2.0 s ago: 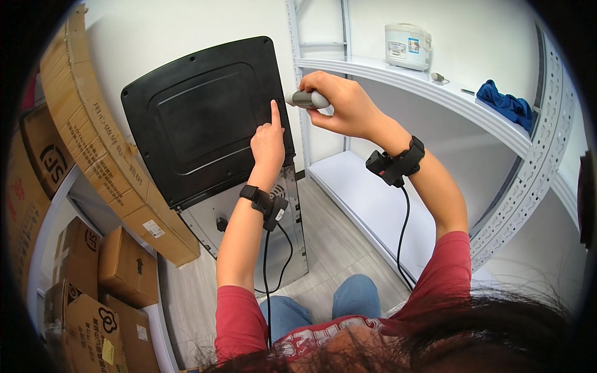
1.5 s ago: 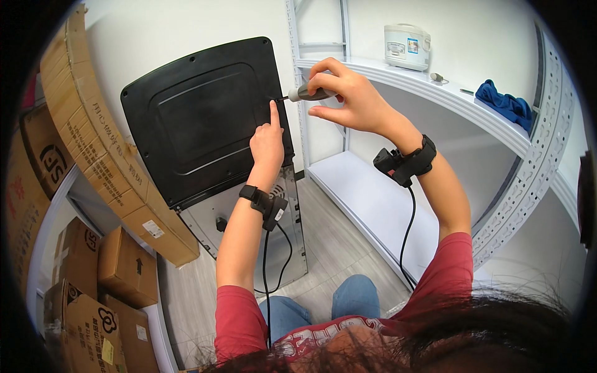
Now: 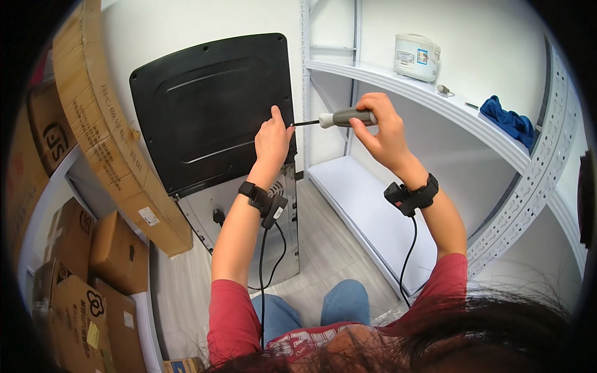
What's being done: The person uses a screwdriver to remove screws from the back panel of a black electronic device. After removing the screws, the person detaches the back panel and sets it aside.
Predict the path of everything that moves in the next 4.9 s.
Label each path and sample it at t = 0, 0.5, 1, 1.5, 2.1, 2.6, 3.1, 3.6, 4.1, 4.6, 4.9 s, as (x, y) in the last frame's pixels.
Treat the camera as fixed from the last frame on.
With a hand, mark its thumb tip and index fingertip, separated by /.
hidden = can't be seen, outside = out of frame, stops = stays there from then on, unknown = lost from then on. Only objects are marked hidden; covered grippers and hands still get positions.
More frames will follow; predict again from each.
large gray-handled screwdriver: (336, 119) (333, 129) (367, 124) (425, 101) (490, 134) (483, 127) (485, 123) (491, 120) stops
small metal screw: (292, 125) (289, 133) (315, 135) hidden hidden hidden (473, 123) hidden hidden hidden hidden
left hand: (291, 127)/(274, 108) (287, 135)/(280, 137) (321, 142)/(311, 148) (407, 107)/(404, 110) (461, 125)/(463, 127) (470, 133)/(475, 132) (474, 126)/(475, 114) (402, 61)/(398, 47) (192, 79)/(187, 57) (191, 103)/(188, 77) (195, 102)/(191, 84)
right hand: (352, 118)/(359, 105) (353, 128)/(361, 115) (383, 129)/(395, 121) (437, 127)/(442, 109) (491, 156)/(494, 144) (485, 153)/(484, 134) (486, 147)/(490, 128) (413, 97)/(408, 77) (234, 80)/(228, 51) (240, 87)/(234, 60) (250, 83)/(246, 69)

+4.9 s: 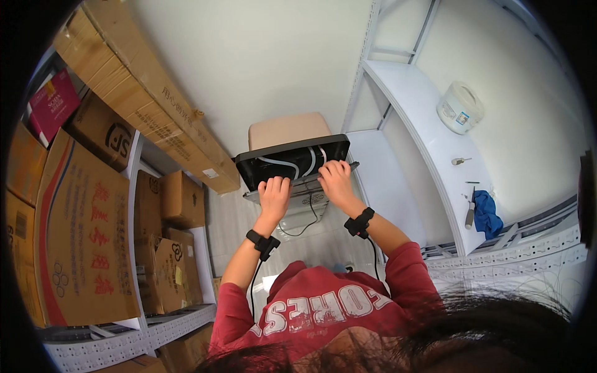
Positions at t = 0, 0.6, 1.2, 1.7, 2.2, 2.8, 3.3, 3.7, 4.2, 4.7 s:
large gray-handled screwdriver: (470, 211) (470, 211) (470, 211) (470, 211) (470, 211) (470, 211) (470, 211) (470, 211) (467, 211) (470, 195)
black plastic back panel: (301, 184) (299, 174) (395, 177) (437, 156) (424, 114) (412, 113) stops
left hand: (289, 187)/(287, 179) (284, 177)/(281, 169) (385, 170)/(390, 163) (433, 155)/(442, 152) (415, 123)/(419, 122) (403, 134)/(409, 126) (406, 138)/(413, 129) (446, 164)/(449, 161) (455, 217)/(467, 215) (463, 202)/(471, 192)
right hand: (321, 178)/(320, 171) (320, 165)/(317, 158) (419, 175)/(420, 170) (457, 170)/(459, 167) (442, 134)/(441, 134) (425, 140)/(425, 136) (428, 148)/(426, 141) (454, 178)/(459, 171) (458, 222)/(465, 225) (459, 208)/(466, 207)

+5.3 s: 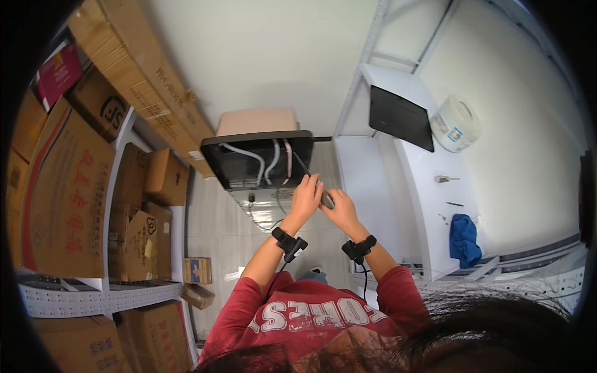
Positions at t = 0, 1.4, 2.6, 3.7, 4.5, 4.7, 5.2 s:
large gray-handled screwdriver: (317, 186) (241, 226) (255, 260) (326, 269) (246, 219) (247, 216) (245, 212)
left hand: (321, 184)/(319, 176) (242, 219)/(241, 212) (256, 253)/(252, 238) (320, 254)/(312, 243) (234, 202)/(226, 189) (235, 201)/(229, 186) (238, 197)/(230, 187)
right hand: (320, 206)/(328, 196) (238, 237)/(248, 231) (254, 274)/(264, 263) (323, 282)/(333, 270) (248, 230)/(255, 224) (246, 225)/(255, 220) (249, 223)/(254, 213)

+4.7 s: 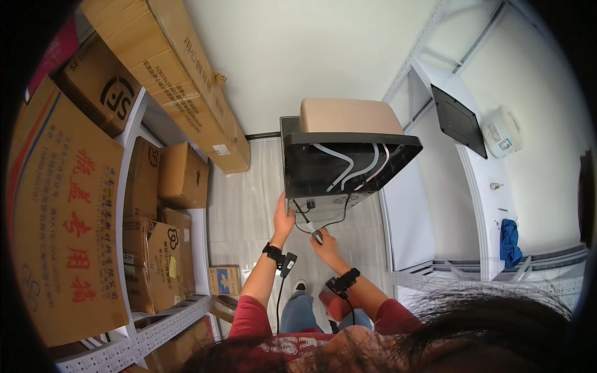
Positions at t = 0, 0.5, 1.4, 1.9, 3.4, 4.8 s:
large gray-handled screwdriver: (312, 228) (311, 225) (322, 224) (333, 193) (334, 236) (323, 244)
left hand: (290, 209)/(282, 192) (295, 205)/(283, 193) (295, 187)/(277, 179) (297, 183)/(277, 178) (305, 201)/(293, 192) (319, 234)/(320, 235)
right hand: (310, 238)/(318, 232) (315, 237)/(320, 225) (327, 229)/(329, 225) (339, 200)/(344, 195) (340, 241)/(345, 238) (323, 254)/(322, 258)

